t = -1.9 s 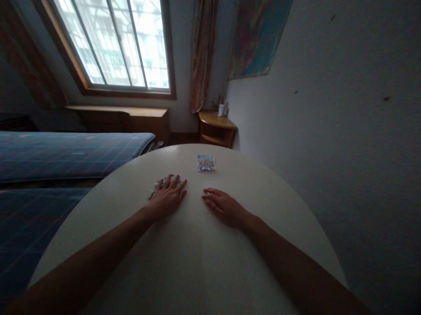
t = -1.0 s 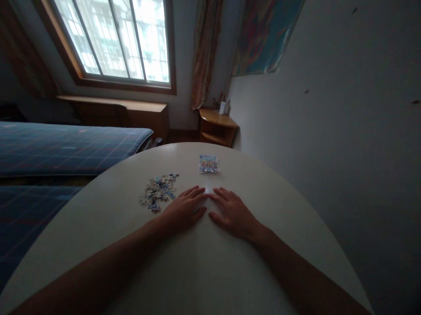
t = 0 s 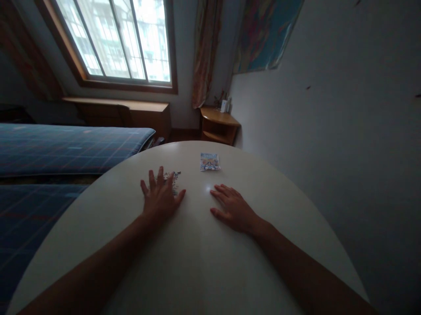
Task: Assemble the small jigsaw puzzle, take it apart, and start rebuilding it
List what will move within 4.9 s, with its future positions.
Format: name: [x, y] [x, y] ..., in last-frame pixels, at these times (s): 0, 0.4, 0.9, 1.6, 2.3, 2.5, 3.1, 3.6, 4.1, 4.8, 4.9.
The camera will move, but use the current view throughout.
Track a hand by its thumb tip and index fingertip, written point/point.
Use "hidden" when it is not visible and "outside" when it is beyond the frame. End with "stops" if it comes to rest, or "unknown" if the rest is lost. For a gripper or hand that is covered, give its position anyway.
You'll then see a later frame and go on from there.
pile of small jigsaw puzzle pieces: [164, 186] [168, 184] [196, 198] [197, 204] [207, 204] [206, 202] [200, 210] [208, 204] [205, 204] [201, 205] [201, 206]
left hand: [184, 189]/[174, 174] [182, 179]/[171, 168] [207, 204]/[209, 187] [199, 187]/[196, 174] [202, 217]/[214, 188] [203, 212]/[214, 186] [200, 182]/[206, 174] [209, 213]/[210, 187] [199, 206]/[202, 201] [197, 190]/[199, 190] [196, 189]/[198, 190]
right hand: [212, 210]/[210, 192] [211, 209]/[211, 191] [211, 208]/[211, 191] [212, 210]/[208, 191] [212, 210]/[208, 197] [214, 209]/[209, 195] [190, 226]/[195, 195] [208, 212]/[207, 194] [209, 212]/[207, 203] [209, 216]/[207, 218] [209, 219]/[207, 220]

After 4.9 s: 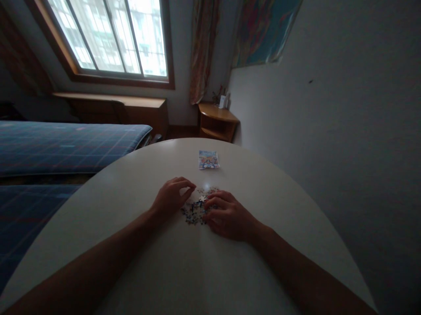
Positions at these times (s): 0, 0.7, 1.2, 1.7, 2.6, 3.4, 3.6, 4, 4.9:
left hand: [193, 188]/[196, 190] [190, 200]/[193, 197] [195, 199]/[192, 201] [195, 191]/[193, 193] [191, 188]/[190, 189] [196, 197]/[198, 195] [200, 200]/[204, 197] [201, 200]/[203, 198] [198, 195]/[205, 192]
right hand: [208, 221]/[205, 222] [206, 219]/[202, 218] [207, 216]/[204, 216] [208, 214]/[203, 214] [210, 205]/[206, 197] [214, 202]/[212, 193] [213, 203]/[210, 196] [211, 205]/[207, 193] [210, 209]/[207, 198]

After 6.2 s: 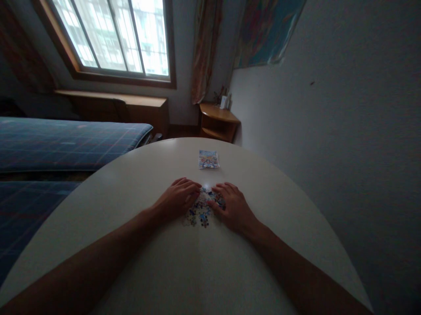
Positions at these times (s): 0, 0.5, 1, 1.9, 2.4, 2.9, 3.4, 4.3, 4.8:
left hand: [199, 194]/[201, 195] [200, 200]/[203, 204] [201, 201]/[206, 203] [201, 199]/[207, 199] [191, 185]/[195, 184] [194, 191]/[196, 190] [201, 214]/[202, 208] [196, 190]/[196, 192] [194, 193]/[196, 193]
right hand: [210, 201]/[212, 189] [211, 200]/[209, 191] [214, 199]/[211, 189] [219, 193]/[216, 187] [221, 192]/[221, 192] [217, 193]/[218, 192] [227, 192]/[226, 191] [229, 208]/[228, 202] [237, 193]/[237, 193]

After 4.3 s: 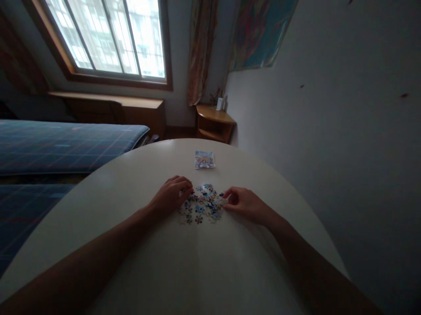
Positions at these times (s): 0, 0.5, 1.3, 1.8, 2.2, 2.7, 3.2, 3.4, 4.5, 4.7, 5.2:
left hand: [192, 190]/[193, 192] [190, 193]/[192, 193] [194, 193]/[197, 193] [196, 202]/[199, 200] [196, 201]/[197, 198] [196, 197]/[197, 199] [196, 197]/[201, 194] [198, 201]/[203, 201] [197, 202]/[204, 202] [197, 207]/[203, 208] [190, 187]/[191, 189]
right hand: [225, 207]/[223, 200] [232, 191]/[232, 192] [224, 206]/[224, 204] [228, 199]/[227, 199] [227, 202]/[224, 203] [224, 204]/[224, 202] [216, 207]/[213, 208] [215, 210]/[211, 209] [226, 187]/[226, 188] [225, 189]/[225, 190] [210, 208]/[211, 200]

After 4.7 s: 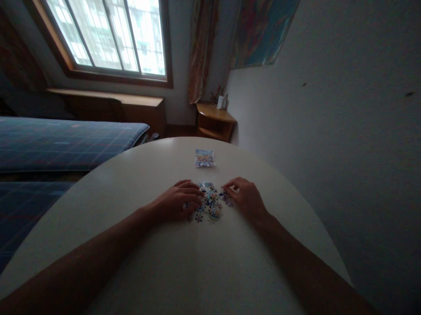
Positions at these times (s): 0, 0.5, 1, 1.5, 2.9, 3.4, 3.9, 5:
left hand: [197, 206]/[203, 206] [190, 186]/[191, 187] [183, 185]/[185, 186] [192, 189]/[194, 189] [199, 195]/[200, 196] [197, 199]/[199, 200] [198, 197]/[200, 199] [204, 211]/[209, 208]
right hand: [225, 188]/[225, 189] [211, 207]/[211, 199] [215, 206]/[212, 202] [217, 196]/[215, 194] [213, 196]/[212, 193] [217, 189]/[214, 187] [228, 182]/[227, 183] [215, 220]/[215, 216]

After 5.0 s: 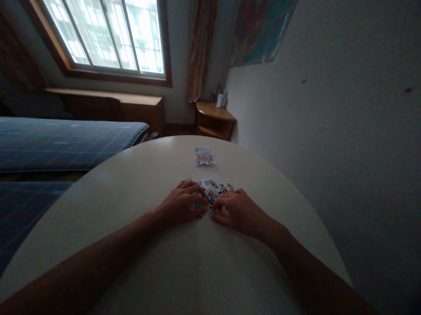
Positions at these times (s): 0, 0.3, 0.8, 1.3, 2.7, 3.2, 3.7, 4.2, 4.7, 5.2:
pile of small jigsaw puzzle pieces: [209, 196] [209, 196] [210, 195] [203, 198] [199, 201] [202, 201] [199, 203] [203, 201] [197, 207] [202, 205]
left hand: [204, 209]/[209, 206] [204, 203]/[205, 204] [204, 205]/[206, 207] [185, 206]/[188, 202] [176, 218]/[182, 214] [179, 211]/[182, 212] [188, 208]/[186, 203] [194, 201]/[197, 181] [195, 204]/[202, 185] [199, 201]/[200, 183]
right hand: [215, 218]/[214, 214] [221, 213]/[218, 214] [220, 213]/[219, 210] [217, 217]/[216, 218] [211, 217]/[208, 206] [209, 217]/[210, 186] [212, 208]/[203, 202] [216, 196]/[213, 183] [197, 245]/[194, 198] [197, 221]/[207, 187]

